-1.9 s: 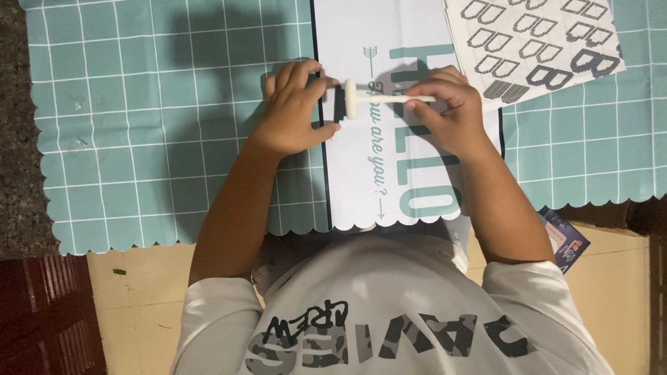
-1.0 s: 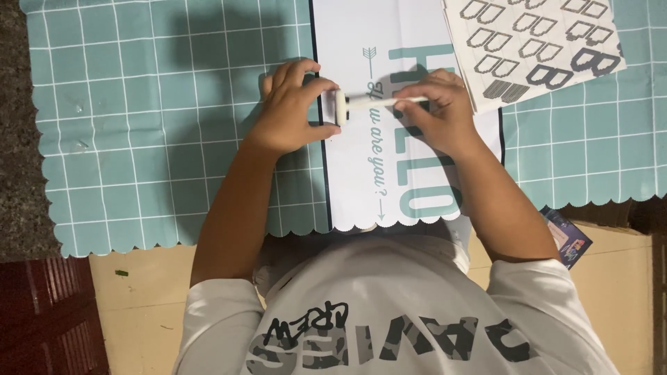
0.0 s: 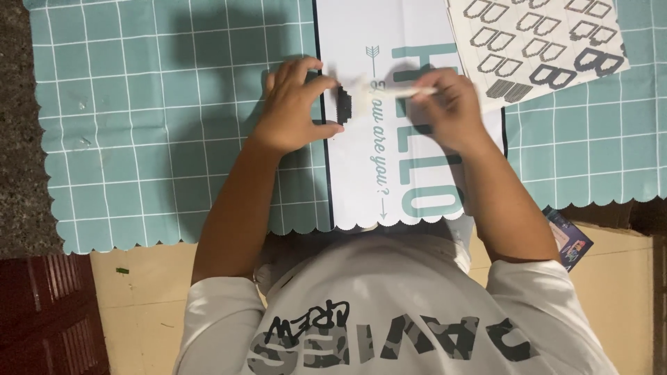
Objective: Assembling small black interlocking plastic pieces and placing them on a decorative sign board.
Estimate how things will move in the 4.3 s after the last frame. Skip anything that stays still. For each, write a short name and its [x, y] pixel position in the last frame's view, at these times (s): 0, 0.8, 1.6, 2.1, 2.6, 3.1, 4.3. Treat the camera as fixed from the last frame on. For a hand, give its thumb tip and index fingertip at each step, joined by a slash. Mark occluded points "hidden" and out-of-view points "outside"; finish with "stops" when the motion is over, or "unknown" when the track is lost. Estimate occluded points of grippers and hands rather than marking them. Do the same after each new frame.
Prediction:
black stepped brick assembly: [344, 104] [386, 122] [376, 119] [366, 119] [375, 120] [383, 126] [384, 124]
small white mallet: [384, 94] [433, 75] [424, 82] [447, 45] [429, 90] [413, 116] [437, 95]
left hand: [340, 131]/[334, 92] [373, 142]/[385, 107] [377, 124]/[374, 109] [365, 122]/[364, 114] [370, 124]/[371, 114] [375, 129]/[376, 124] [365, 121]/[371, 121]
right hand: [416, 91]/[417, 89] [389, 119]/[393, 112] [385, 127]/[392, 119] [423, 91]/[407, 95] [389, 125]/[393, 116] [383, 131]/[390, 119] [397, 120]/[401, 114]

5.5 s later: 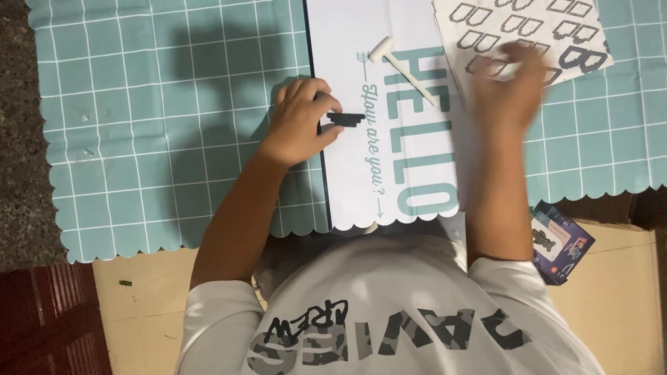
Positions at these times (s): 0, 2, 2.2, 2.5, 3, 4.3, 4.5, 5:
printed instruction sheet: [523, 33] [306, 34] [278, 31] [309, 34] [368, 24] [421, 51] [419, 48] [421, 40]
left hand: [340, 129]/[337, 114] [310, 122]/[313, 100] [284, 102]/[295, 94] [294, 101]/[293, 115] [275, 101]/[276, 69] [312, 138]/[327, 135] [313, 134]/[329, 133] [313, 124]/[326, 111]
right hand: [494, 60]/[503, 50] [420, 27]/[447, 15] [386, 53]/[394, 56] [434, 36]/[434, 33] [523, 19]/[512, 14] [503, 109]/[458, 73] [500, 107]/[457, 73] [491, 98]/[453, 66]

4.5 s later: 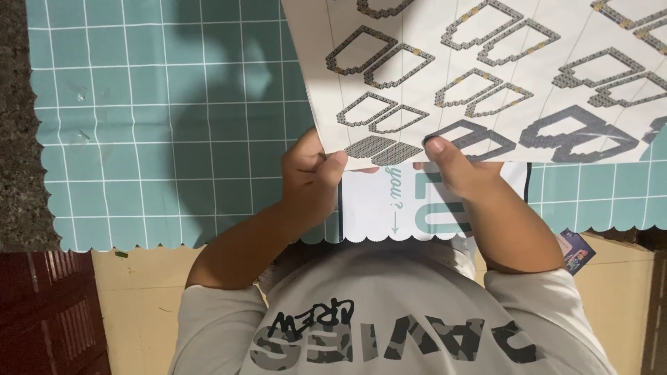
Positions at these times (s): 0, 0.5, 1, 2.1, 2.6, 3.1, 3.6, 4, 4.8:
printed instruction sheet: [482, 65] [487, 56] [487, 57] [486, 58] [487, 58] [488, 58] [488, 57] [488, 56] [491, 53]
left hand: [344, 153]/[360, 150] [344, 139]/[358, 122] [347, 138]/[361, 122] [349, 140]/[360, 123] [348, 140]/[359, 121] [348, 139]/[359, 119] [347, 138]/[358, 117] stops
right hand: [549, 131]/[505, 86] [542, 120]/[503, 78] [532, 120]/[497, 82] [511, 126]/[488, 95] [502, 126]/[483, 100] [492, 126]/[478, 105] [481, 124]/[473, 108] [472, 121]/[467, 110] [458, 114]/[458, 113]

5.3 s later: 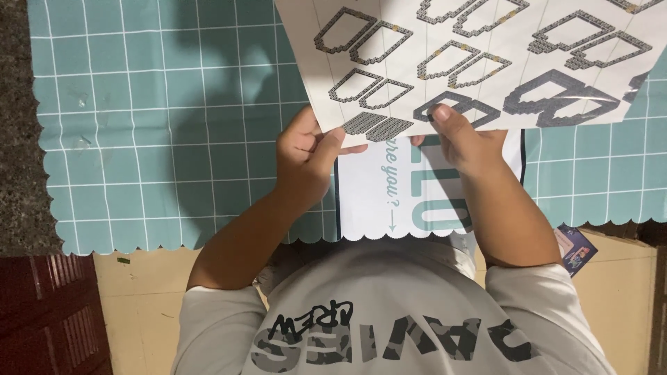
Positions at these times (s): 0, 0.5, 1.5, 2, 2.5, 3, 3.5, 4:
black stepped brick assembly: hidden [367, 133] [355, 118] [355, 112] [349, 119] stops
small white mallet: hidden [430, 73] [411, 88] [346, 77] stops
printed instruction sheet: [469, 44] [648, 29] [629, 17] stops
left hand: [340, 132]/[347, 105] [352, 140]/[352, 108] [360, 136]/[343, 104] [356, 129]/[340, 96] [354, 137]/[334, 105] [356, 134]/[335, 106] [352, 134]/[331, 110] [355, 136]/[335, 106]
right hand: [445, 101]/[448, 108] outside [432, 96]/[446, 95] outside outside outside unknown

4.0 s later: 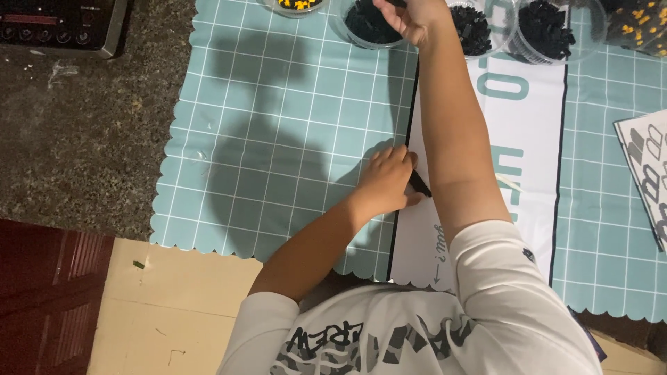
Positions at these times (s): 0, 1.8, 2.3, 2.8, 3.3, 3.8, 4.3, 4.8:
black stepped brick assembly: [418, 183] [420, 180] [414, 168] [423, 182] [429, 193] [433, 190] stops
small white mallet: [501, 179] [501, 179] [501, 179] [527, 176] [530, 175] stops
small black brick: hidden hidden [454, 172] [469, 188] [469, 188] [493, 167] [459, 194] [459, 182]
small black brick: hidden hidden [448, 138] [458, 151] stops
small black brick: hidden hidden [456, 142] [474, 159] stops
left hand: [421, 198]/[409, 171] [421, 192]/[413, 158] [415, 184]/[408, 156] [418, 196]/[416, 168] [419, 200]/[423, 182] [425, 197]/[427, 184] [424, 201]/[418, 180] [434, 204]/[429, 173]

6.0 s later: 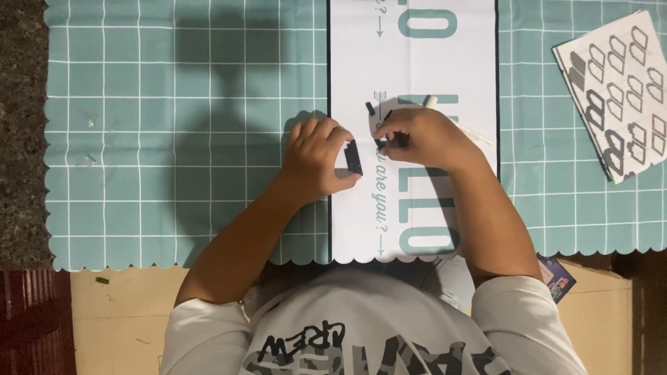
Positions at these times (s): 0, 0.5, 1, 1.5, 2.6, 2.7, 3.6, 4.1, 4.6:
black stepped brick assembly: [353, 157] [353, 156] [347, 140] [347, 138] [351, 146] [352, 147] [352, 146] [353, 150] [352, 157]
small black brick: [379, 143] [362, 145] [362, 132] [362, 130] [354, 132] [355, 133] [355, 135] [355, 139] [356, 152]
left hand: [354, 172]/[348, 142] [353, 172]/[352, 140] [354, 152]/[356, 129] [345, 144]/[344, 125] [350, 144]/[349, 135] [351, 144]/[349, 135] [353, 146]/[351, 133] [356, 150]/[353, 136] [354, 161]/[356, 145]
right hand: [385, 152]/[376, 139] [368, 154]/[364, 141] [362, 142]/[364, 127] [368, 138]/[362, 120] [357, 143]/[358, 131] [357, 142]/[358, 131] [357, 144]/[358, 135] [359, 147]/[361, 140] [360, 157]/[363, 151]

